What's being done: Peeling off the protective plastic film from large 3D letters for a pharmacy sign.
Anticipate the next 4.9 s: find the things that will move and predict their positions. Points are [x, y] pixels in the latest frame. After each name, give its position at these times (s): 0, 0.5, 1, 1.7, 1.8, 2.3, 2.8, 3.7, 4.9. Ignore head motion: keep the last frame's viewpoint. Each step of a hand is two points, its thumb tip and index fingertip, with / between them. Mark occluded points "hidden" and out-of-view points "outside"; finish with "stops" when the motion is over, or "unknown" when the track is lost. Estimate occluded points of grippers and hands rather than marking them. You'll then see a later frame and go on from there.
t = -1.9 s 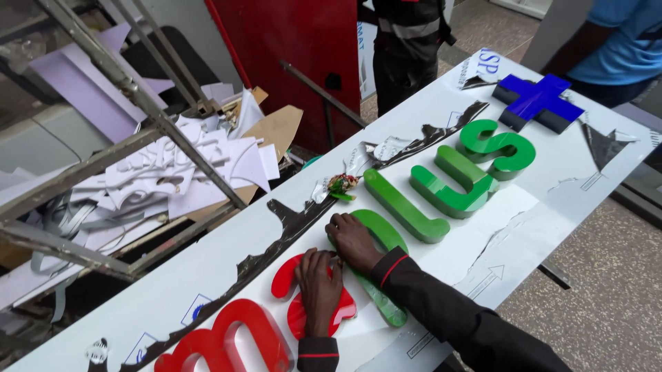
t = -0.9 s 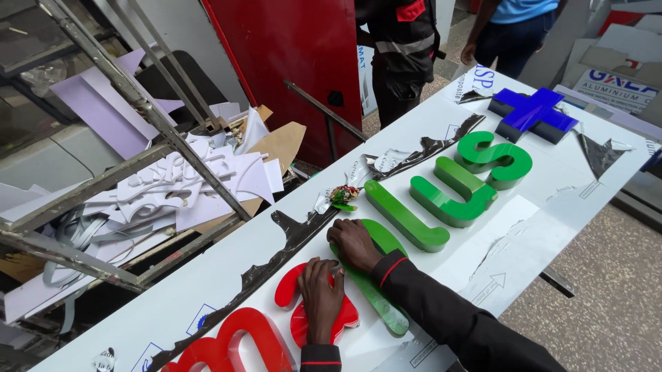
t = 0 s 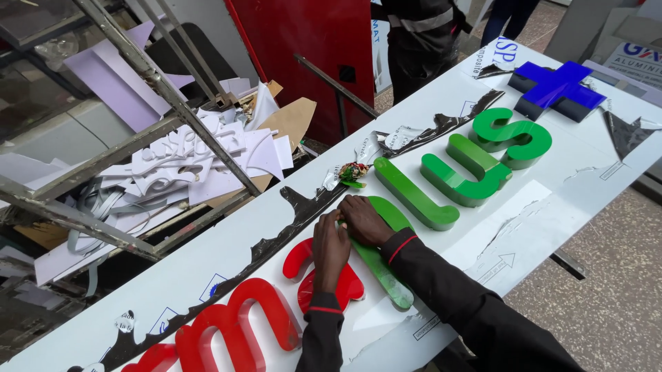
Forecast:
large piece of green film with tan backing: [390, 217] [390, 217] [390, 217] [390, 217] [390, 217] [390, 217] [390, 217] [353, 227] [362, 209]
left hand: [343, 227]/[341, 214] [333, 223]/[335, 213] [325, 222]/[323, 207] [325, 224]/[321, 207] [326, 226]/[322, 208] [335, 225]/[335, 215] [338, 224]/[341, 221] [332, 213]/[333, 206] [327, 233]/[331, 220]
right hand: [344, 221]/[344, 216] [354, 212]/[342, 205] [335, 210]/[335, 209] [338, 217]/[338, 213] [341, 219]/[338, 214] [340, 220]/[340, 213] [341, 216]/[344, 215] [353, 211]/[350, 213] [345, 233]/[340, 236]

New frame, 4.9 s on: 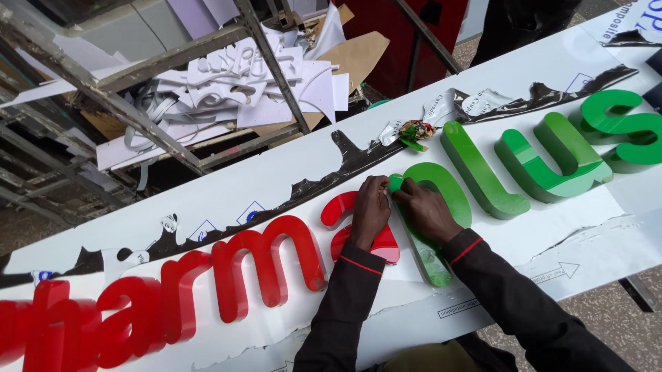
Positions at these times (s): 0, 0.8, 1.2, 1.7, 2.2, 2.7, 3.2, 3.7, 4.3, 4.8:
left hand: [382, 194]/[390, 182] [384, 193]/[392, 190] [389, 196]/[393, 193] [387, 198]/[393, 195] [388, 197]/[393, 196] [389, 196]/[394, 194] [387, 196]/[393, 194] [385, 194]/[394, 192] [384, 200]/[390, 180] [386, 199]/[392, 184]

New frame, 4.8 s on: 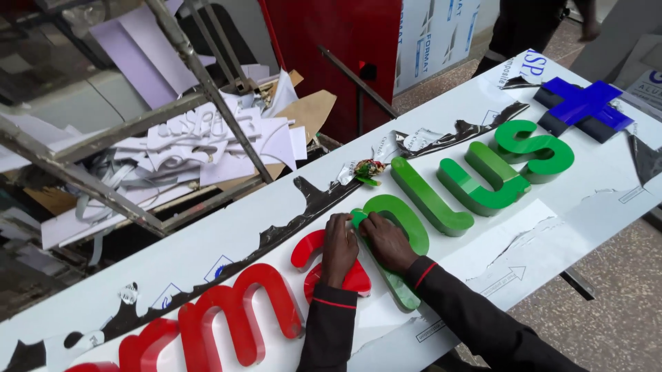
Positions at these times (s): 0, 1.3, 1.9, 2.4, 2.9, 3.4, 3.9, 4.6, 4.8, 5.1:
large piece of green film with tan backing: [387, 208] [388, 213] [381, 235] [400, 248] [433, 235] [443, 243] [415, 220] [375, 187] [372, 184] [361, 208]
left hand: [350, 234]/[354, 219] [372, 238]/[371, 239] [386, 244]/[380, 233] [408, 271]/[388, 265] [384, 262]/[386, 259] [410, 244]/[412, 244] [408, 214]/[404, 214] [398, 214]/[376, 189] [377, 199]/[374, 201] [367, 202]/[369, 207]
right hand: [369, 238]/[366, 232] [381, 236]/[372, 238] [391, 230]/[382, 230] [403, 217]/[397, 221] [448, 198]/[452, 187] [472, 209]/[445, 212] [413, 232]/[415, 218] [387, 192]/[385, 193] [389, 189]/[379, 189] [392, 205]/[390, 196]

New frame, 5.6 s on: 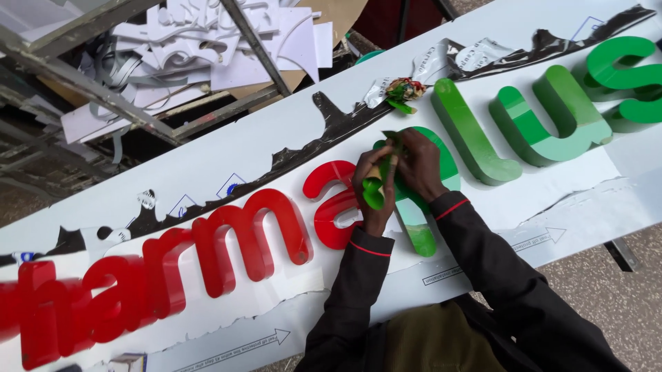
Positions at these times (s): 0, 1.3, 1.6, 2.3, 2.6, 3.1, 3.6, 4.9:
large piece of green film with tan backing: [380, 174] hidden hidden [472, 158] [442, 146] [443, 150] [438, 154] [437, 155]
left hand: [394, 159]/[388, 148] [369, 173]/[377, 165] [369, 175]/[376, 168] [371, 177]/[376, 169] [373, 169]/[382, 158] [378, 152]/[375, 141] [385, 139]/[383, 144] [385, 142]/[383, 143]
right hand: [385, 146]/[391, 141] [410, 178]/[409, 171] [411, 166]/[404, 164] [449, 150]/[470, 140] [423, 141]/[431, 122] [426, 143]/[426, 136] [422, 146]/[423, 140] [422, 147]/[422, 139]

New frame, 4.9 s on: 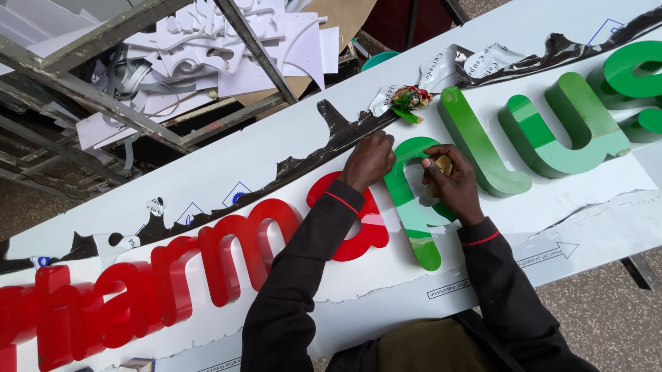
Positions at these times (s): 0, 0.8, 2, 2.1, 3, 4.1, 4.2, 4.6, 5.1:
large piece of green film with tan backing: [441, 169] [441, 167] [454, 154] [462, 139] [417, 97] stops
left hand: [389, 153]/[387, 153] [382, 153]/[385, 151] [392, 128]/[402, 124] [389, 143]/[398, 139] [385, 171]/[390, 170] [385, 234]/[392, 230] [385, 235]/[392, 230] [386, 235]/[392, 231] [396, 239]/[399, 235]
right hand: [425, 160]/[426, 152] [426, 160]/[428, 150] [443, 151]/[460, 127] [451, 135]/[467, 115] [412, 232]/[409, 232] [421, 243]/[412, 241] [420, 245]/[413, 243] [418, 242]/[412, 242] [422, 241]/[419, 241]

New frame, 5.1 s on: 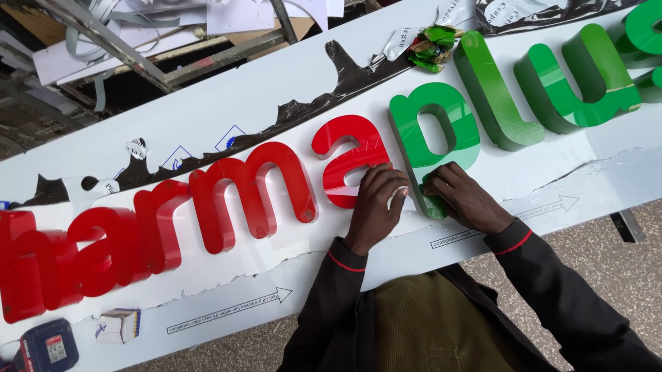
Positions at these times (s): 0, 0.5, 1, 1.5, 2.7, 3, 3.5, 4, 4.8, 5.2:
small scrap of green film with tan backing: [432, 207] [440, 203] [436, 209] [432, 208] [439, 206] [436, 207] [415, 184] [410, 179] stops
left hand: [407, 189]/[410, 185] [442, 202]/[436, 198] [435, 199]/[435, 200] [436, 208]/[436, 197] [448, 218]/[435, 209] [428, 209]/[426, 209] [423, 186]/[418, 185] [416, 185]/[411, 182] stops
right hand: [431, 194]/[428, 194] [445, 196]/[436, 196] [448, 199]/[441, 194] [448, 202]/[443, 201] [460, 195]/[455, 194] [457, 199]/[450, 198] [433, 208]/[435, 207] [432, 208]/[435, 210] [437, 207]/[434, 206] [429, 204]/[433, 207]

